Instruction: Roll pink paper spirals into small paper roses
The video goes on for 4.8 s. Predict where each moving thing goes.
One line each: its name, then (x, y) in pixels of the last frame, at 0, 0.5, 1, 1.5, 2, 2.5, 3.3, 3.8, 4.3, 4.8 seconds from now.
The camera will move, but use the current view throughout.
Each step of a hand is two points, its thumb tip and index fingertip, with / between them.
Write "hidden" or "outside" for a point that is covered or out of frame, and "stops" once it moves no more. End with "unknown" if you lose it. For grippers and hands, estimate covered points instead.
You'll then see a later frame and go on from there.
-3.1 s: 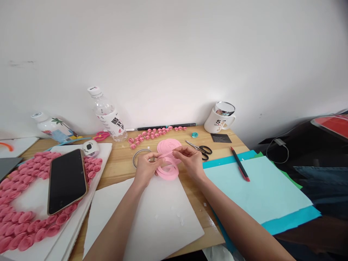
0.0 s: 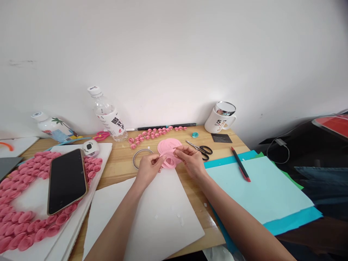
pink paper spiral: (169, 159) (168, 164) (169, 165) (168, 168) stops
left hand: (167, 158)/(162, 168) (167, 156)/(168, 158) (169, 157)/(170, 162) (168, 157)/(169, 165) (164, 157)/(167, 165) (167, 157)/(169, 163) (166, 157)/(167, 169) stops
right hand: (177, 152)/(178, 150) (174, 154)/(172, 152) (172, 155)/(174, 155) (172, 155)/(173, 155) (172, 156)/(170, 153) (171, 157)/(172, 157) (172, 157)/(172, 156) (173, 156)/(171, 152) (172, 157)/(172, 157) (172, 157)/(171, 155)

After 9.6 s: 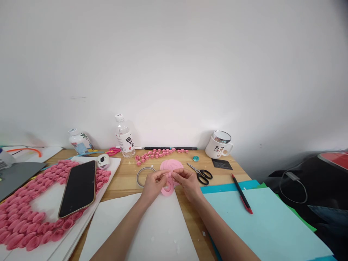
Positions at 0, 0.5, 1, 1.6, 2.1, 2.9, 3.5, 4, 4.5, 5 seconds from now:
left hand: (168, 176)/(171, 172) (169, 176)/(172, 173) (170, 175)/(171, 181) stops

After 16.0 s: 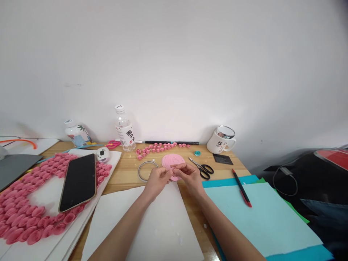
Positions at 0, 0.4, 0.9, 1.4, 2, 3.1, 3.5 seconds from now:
left hand: (174, 171)/(173, 180) (175, 170)/(173, 180) (174, 170)/(171, 181) (175, 170)/(174, 182) (175, 169)/(175, 179) (170, 166)/(169, 166) (172, 168)/(172, 167)

